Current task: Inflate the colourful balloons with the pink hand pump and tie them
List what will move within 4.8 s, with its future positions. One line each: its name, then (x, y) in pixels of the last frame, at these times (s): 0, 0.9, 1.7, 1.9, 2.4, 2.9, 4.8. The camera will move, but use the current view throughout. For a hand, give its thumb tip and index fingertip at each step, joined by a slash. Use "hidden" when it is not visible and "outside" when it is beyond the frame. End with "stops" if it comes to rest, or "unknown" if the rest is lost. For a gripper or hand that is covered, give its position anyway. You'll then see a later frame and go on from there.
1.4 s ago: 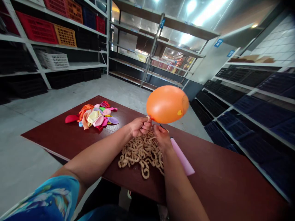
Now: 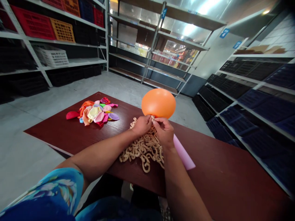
orange balloon: (159, 103) (161, 101) (163, 100) (162, 98) (154, 102) (155, 103) hidden
left hand: (152, 118)/(152, 122) (156, 119)/(155, 122) (154, 117)/(153, 121) (154, 117)/(153, 121) (160, 125)/(156, 130) (160, 130)/(157, 134) (147, 114)/(146, 117)
right hand: (155, 122)/(155, 119) (157, 121)/(159, 122) (156, 121)/(156, 117) (156, 121)/(156, 120) (165, 120)/(164, 121) (162, 120)/(163, 122) (99, 110)/(94, 110)

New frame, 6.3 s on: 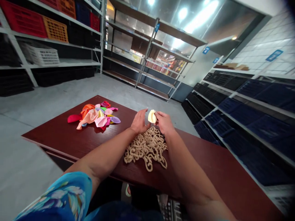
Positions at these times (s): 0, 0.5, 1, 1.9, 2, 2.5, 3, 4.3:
pale yellow balloon: (152, 117) (141, 110) (129, 113) (121, 112) (122, 112) (125, 111) (130, 116) (125, 105)
pink hand pump: hidden hidden (172, 144) (154, 132) (155, 132) (154, 131) (154, 131) (154, 128)
left hand: (149, 123)/(148, 110) (147, 115)/(147, 116) (138, 109)/(138, 110) (131, 109)/(128, 106) (133, 109)/(129, 106) (136, 109)/(130, 105) (141, 111)/(140, 113) (136, 104)/(137, 114)
right hand: (154, 112)/(152, 113) (158, 109)/(157, 109) (167, 146)/(172, 140) (154, 136)/(155, 127) (154, 136)/(155, 127) (153, 136)/(155, 127) (152, 135)/(155, 125) (158, 135)/(161, 131)

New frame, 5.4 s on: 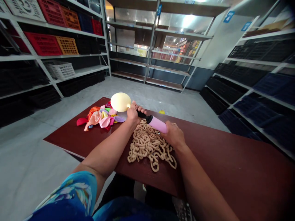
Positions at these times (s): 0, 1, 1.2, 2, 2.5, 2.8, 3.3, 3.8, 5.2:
pale yellow balloon: (121, 102) (112, 100) (112, 102) (109, 102) (122, 102) (116, 99) (116, 102) (108, 101) (120, 101)
pink hand pump: (156, 123) (158, 123) (163, 124) (161, 123) (158, 124) (158, 123) (159, 124) (160, 123) (157, 124)
left hand: (133, 99)/(136, 109) (126, 97)/(129, 106) (122, 97)/(126, 105) (124, 97)/(128, 105) (134, 101)/(137, 110) (129, 98)/(133, 107) (130, 99)/(134, 109) (125, 97)/(128, 105) (135, 101)/(138, 110)
right hand: (163, 132)/(166, 127) (167, 132)/(170, 128) (173, 133)/(175, 127) (171, 131)/(173, 127) (166, 132)/(168, 126) (167, 131)/(169, 127) (168, 132)/(171, 127) (170, 132)/(172, 127) (165, 132)/(167, 128)

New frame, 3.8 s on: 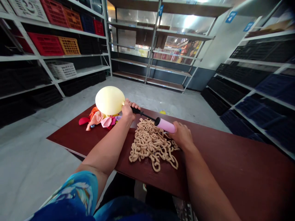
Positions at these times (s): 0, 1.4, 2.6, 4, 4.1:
pale yellow balloon: (110, 101) (122, 101) (113, 96) (123, 101) (124, 101)
left hand: (126, 97)/(130, 105) (137, 101)/(140, 110) (132, 97)/(135, 107) (139, 103)/(141, 112) (140, 104)/(142, 113)

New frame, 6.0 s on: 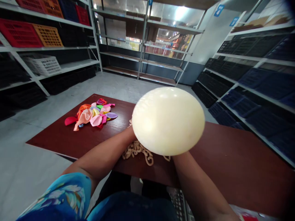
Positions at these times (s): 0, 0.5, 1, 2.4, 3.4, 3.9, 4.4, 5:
pale yellow balloon: hidden (188, 101) (164, 92) (145, 96) (147, 98) (163, 95) (160, 104) (158, 104)
thick beige string: (140, 150) (140, 150) (140, 150) (144, 141) (144, 141) (145, 142) stops

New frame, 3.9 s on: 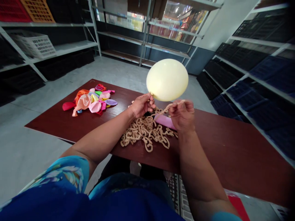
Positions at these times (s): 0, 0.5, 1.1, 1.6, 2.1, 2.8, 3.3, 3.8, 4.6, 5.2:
pale yellow balloon: (167, 80) (164, 91) (161, 90) (161, 91) (163, 93) (152, 78) (163, 76) (188, 94) (159, 84) (158, 90)
thick beige string: (145, 130) (146, 131) (146, 131) (146, 131) (143, 131) (139, 132) (141, 131) stops
left hand: (152, 94)/(152, 99) (155, 98)/(155, 104) (160, 104)/(161, 109) (155, 100)/(154, 107) (153, 99)/(152, 107) (146, 95)/(144, 97) (153, 97)/(149, 99) (152, 98)/(148, 101) (149, 98)/(150, 104) (150, 100)/(151, 105)
right hand: (177, 104)/(177, 102) (163, 110)/(162, 111) (156, 111)/(158, 107) (165, 108)/(163, 108) (172, 94)/(171, 100) (147, 79)/(139, 87) (150, 104)/(151, 98) (151, 102)/(150, 106) (153, 104)/(150, 103) (153, 103)/(153, 102)

